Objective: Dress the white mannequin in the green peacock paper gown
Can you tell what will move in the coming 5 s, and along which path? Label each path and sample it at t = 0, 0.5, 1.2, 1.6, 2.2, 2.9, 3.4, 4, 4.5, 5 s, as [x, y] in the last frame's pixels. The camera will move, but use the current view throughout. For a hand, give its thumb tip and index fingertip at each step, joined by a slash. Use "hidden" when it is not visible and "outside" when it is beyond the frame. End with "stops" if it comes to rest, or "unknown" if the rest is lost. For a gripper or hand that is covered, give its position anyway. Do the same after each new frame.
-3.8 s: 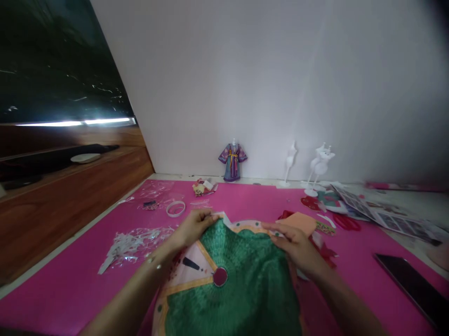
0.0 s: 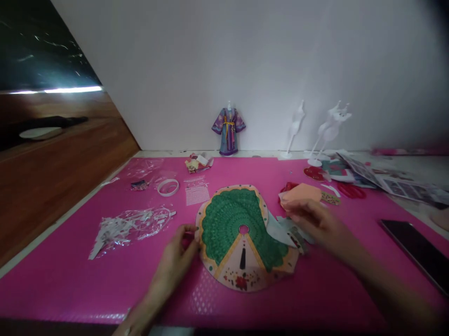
green peacock paper gown: [243, 235] [241, 238] [242, 250] [242, 248] [243, 253] [243, 249] [254, 231] [262, 233] [261, 245] [261, 242]
left hand: [203, 234]/[200, 232] [228, 281]/[231, 247] [224, 302]/[229, 263] [225, 303]/[227, 265] [218, 245]/[219, 244] [229, 248]/[228, 248] [230, 216]/[229, 223] [237, 208]/[234, 217] [240, 219]/[232, 226] [242, 218]/[231, 221]
right hand: [290, 216]/[287, 209] [295, 292]/[280, 273] [287, 246]/[286, 247] [289, 248]/[282, 247] [264, 246]/[261, 242] [266, 239]/[266, 245] [275, 221]/[272, 222] [306, 212]/[300, 225] [296, 208]/[305, 229] [298, 203]/[310, 227]

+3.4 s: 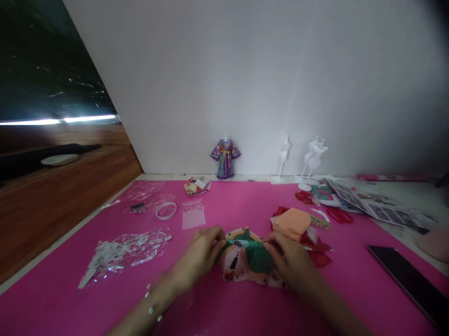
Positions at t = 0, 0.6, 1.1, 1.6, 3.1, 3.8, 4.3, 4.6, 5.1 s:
green peacock paper gown: [247, 256] [250, 256] [249, 268] [248, 265] [244, 277] [244, 276] [246, 274] [243, 273] [241, 273]
left hand: [224, 240]/[223, 247] [229, 232]/[226, 241] [230, 242]/[224, 249] [232, 242]/[224, 244] [224, 253]/[217, 257] [225, 253]/[215, 256] [225, 255]/[217, 258] [218, 247]/[221, 250] [215, 245]/[222, 244]
right hand: [266, 246]/[264, 247] [286, 236]/[283, 249] [279, 233]/[289, 253] [280, 228]/[293, 251] [264, 242]/[262, 245] [267, 241]/[264, 244] stops

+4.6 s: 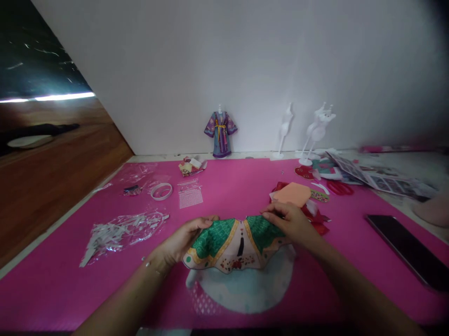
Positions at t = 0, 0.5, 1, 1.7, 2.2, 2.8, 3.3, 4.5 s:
green peacock paper gown: [240, 247] [237, 247] [226, 254] [254, 258] [254, 259] [248, 259] [249, 258] [251, 228]
left hand: [213, 225]/[216, 227] [210, 222]/[217, 221] [215, 228]/[218, 227] [239, 251]/[242, 258] [265, 257]/[260, 264] [255, 249]/[248, 261] [244, 245]/[241, 260] [274, 275]/[266, 252]
right hand: [264, 214]/[262, 219] [265, 213]/[262, 216] [254, 241]/[257, 257] [262, 241]/[258, 259] [257, 246]/[243, 241] [260, 251]/[256, 251] [267, 245]/[269, 259] [266, 227]/[270, 243]

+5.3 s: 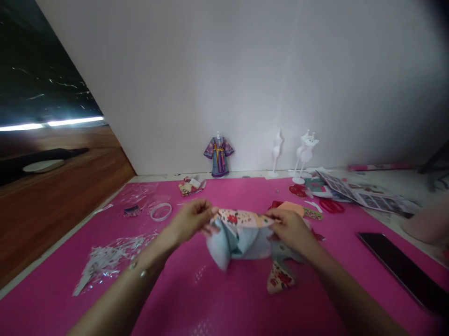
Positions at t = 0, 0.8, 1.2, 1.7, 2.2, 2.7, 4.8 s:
green peacock paper gown: [239, 233] [240, 259] [237, 272] [237, 273] [236, 272] [237, 265] [239, 258]
left hand: [222, 209]/[212, 217] [216, 285]/[221, 280] [213, 311]/[215, 278] [210, 280]/[213, 257] [210, 280]/[212, 257] [222, 268]/[223, 246] [194, 292]/[197, 270]
right hand: [268, 222]/[260, 221] [282, 275]/[265, 270] [270, 255]/[263, 253] [261, 228]/[262, 232] [272, 226]/[270, 219] [268, 249]/[258, 240] unknown

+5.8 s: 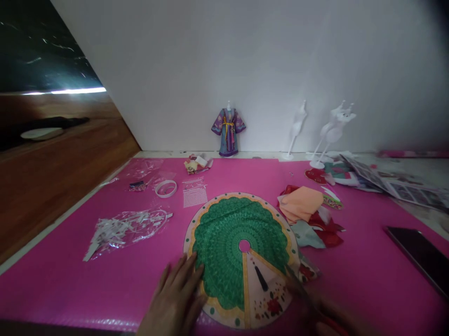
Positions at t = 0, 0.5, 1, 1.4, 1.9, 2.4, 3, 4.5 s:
green peacock paper gown: [243, 249] [243, 252] [244, 251] [241, 248] [249, 199] [259, 175] [252, 173] [288, 215]
red-handled scissors: hidden [353, 274] [347, 278] [373, 305] stops
left hand: [202, 296]/[205, 267] [228, 251]/[230, 252] [237, 246]/[241, 241] [235, 240]/[238, 242] [243, 174]/[244, 172] [253, 147]/[249, 142] [249, 153]/[249, 145] [287, 207]/[276, 205]

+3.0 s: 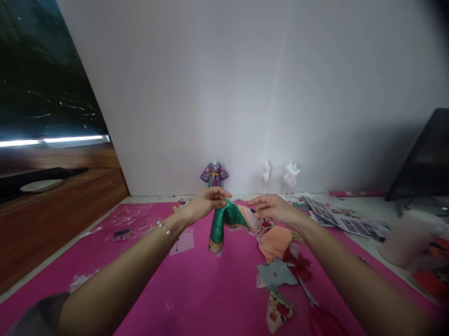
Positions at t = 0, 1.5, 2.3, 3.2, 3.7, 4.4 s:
green peacock paper gown: [233, 218] [255, 248] [241, 235] [232, 286] [237, 304] [233, 287]
left hand: [230, 205]/[230, 198] [254, 242]/[248, 241] [226, 227]/[222, 238] [212, 326]/[214, 320] outside outside/[226, 335]
right hand: [253, 217]/[247, 206] [250, 223]/[252, 227] [255, 213]/[258, 218] [260, 298]/[259, 300] [259, 303]/[265, 323] [296, 299]/[288, 289]

